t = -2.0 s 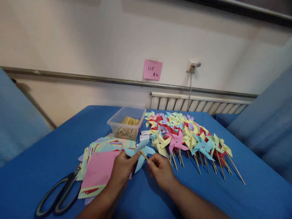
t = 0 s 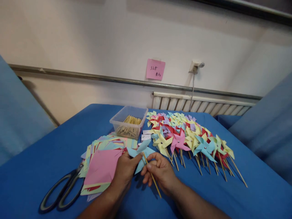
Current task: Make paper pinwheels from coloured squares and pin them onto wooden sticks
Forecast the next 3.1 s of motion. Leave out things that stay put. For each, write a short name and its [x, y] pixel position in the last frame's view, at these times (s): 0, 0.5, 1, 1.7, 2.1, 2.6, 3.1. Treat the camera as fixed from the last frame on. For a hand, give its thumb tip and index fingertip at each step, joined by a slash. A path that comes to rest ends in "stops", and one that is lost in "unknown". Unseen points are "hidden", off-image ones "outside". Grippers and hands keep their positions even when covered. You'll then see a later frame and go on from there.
wooden stick: [152, 176] [151, 173] [152, 172] [152, 171] [151, 170] [151, 168] [151, 166]

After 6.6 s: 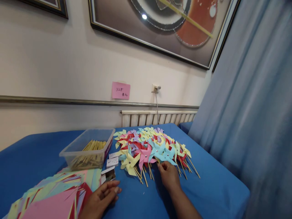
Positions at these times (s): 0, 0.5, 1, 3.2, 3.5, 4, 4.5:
wooden stick: [160, 164] [160, 165] [160, 166] [162, 175] stops
wooden stick: hidden hidden hidden hidden [99, 130] [122, 183] [124, 192]
left hand: [119, 185]/[119, 183] [123, 193]/[122, 190] [126, 197]/[126, 194] [100, 138]/[100, 136] [101, 134]/[97, 137] [126, 181]/[124, 196] [128, 195]/[127, 208]
right hand: [159, 163]/[159, 170] [159, 165]/[159, 171] [160, 165]/[161, 171] [111, 187]/[110, 193] [112, 184]/[110, 195] [126, 171]/[121, 170] [124, 173]/[121, 172]

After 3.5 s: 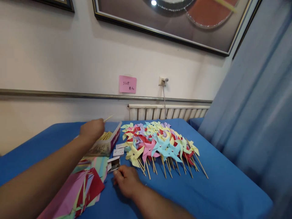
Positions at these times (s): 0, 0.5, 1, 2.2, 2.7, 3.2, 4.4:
wooden stick: [105, 121] [121, 174] [120, 181] [110, 182] [109, 183] [110, 200] [110, 200]
pink paper square: [65, 196] [65, 196] [65, 196] [57, 210] [59, 195] [61, 180] [100, 182]
left hand: [106, 125]/[103, 127] [127, 171]/[125, 184] [129, 183]/[128, 194] [79, 182]/[75, 187] unknown
right hand: [116, 172]/[113, 181] [127, 162]/[124, 160] [126, 164]/[124, 162] [117, 184]/[114, 183] [117, 186]/[112, 185] [114, 184]/[112, 183] [120, 172]/[120, 181]

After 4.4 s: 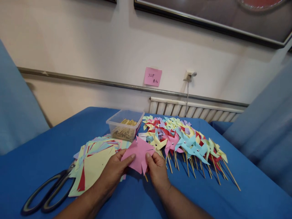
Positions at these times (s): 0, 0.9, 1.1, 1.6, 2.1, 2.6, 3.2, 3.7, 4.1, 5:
pink paper square: [139, 155] [139, 155] [137, 160] [130, 150] [131, 150] [130, 154] [131, 154] [128, 151] [132, 153] [132, 154]
left hand: [138, 154]/[139, 150] [133, 153]/[135, 156] [136, 155]/[138, 156] [128, 148]/[130, 148] [128, 148]/[129, 150] [135, 155]/[134, 154] [135, 153]/[132, 156] [132, 152]/[130, 151] [134, 152]/[131, 156] [133, 152]/[135, 155]
right hand: [147, 153]/[146, 162] [146, 156]/[145, 152] [145, 157]/[143, 159] [149, 153]/[149, 153] [148, 157]/[146, 160] [141, 161]/[143, 167] [139, 164]/[142, 168] [148, 155]/[144, 162] [139, 163]/[142, 169] [148, 154]/[146, 164]

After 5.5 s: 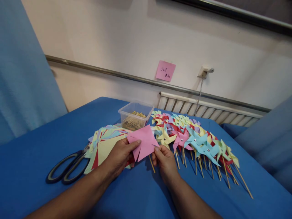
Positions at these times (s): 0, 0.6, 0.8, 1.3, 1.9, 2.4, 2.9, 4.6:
pink paper square: [143, 142] [142, 142] [142, 141] [144, 142] [144, 141] [146, 146] [146, 147] [149, 163]
left hand: [143, 141]/[143, 145] [144, 141]/[143, 144] [143, 141]/[143, 145] [145, 144]/[144, 144] [142, 141]/[143, 148] [146, 145]/[146, 151] [152, 152]/[152, 150] [147, 163]/[151, 156]
right hand: [156, 147]/[155, 155] [158, 145]/[156, 152] [156, 145]/[156, 153] [164, 142]/[160, 146] [149, 156]/[147, 151] [150, 151]/[151, 156] [151, 151]/[152, 157] [147, 158]/[150, 153]

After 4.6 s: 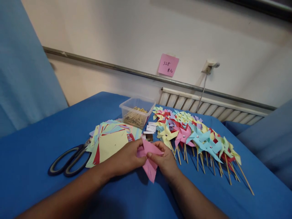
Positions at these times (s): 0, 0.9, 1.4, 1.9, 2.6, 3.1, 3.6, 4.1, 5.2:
pink paper square: [151, 158] [151, 148] [142, 137] [141, 137] [148, 143] [148, 143] [148, 143] [148, 144] [150, 158]
left hand: [149, 158]/[152, 151] [153, 148]/[155, 148] [143, 136]/[143, 145] [143, 136]/[144, 143] [150, 145]/[150, 145] [151, 145]/[151, 144] [151, 146]/[151, 145] [152, 147]/[151, 147] [149, 158]/[151, 150]
right hand: [148, 153]/[151, 148] [153, 145]/[156, 142] [158, 142]/[155, 147] [145, 159]/[146, 145] [152, 147]/[153, 152] [153, 145]/[153, 152] [152, 146]/[153, 153] [151, 147]/[152, 153] [147, 153]/[150, 149]

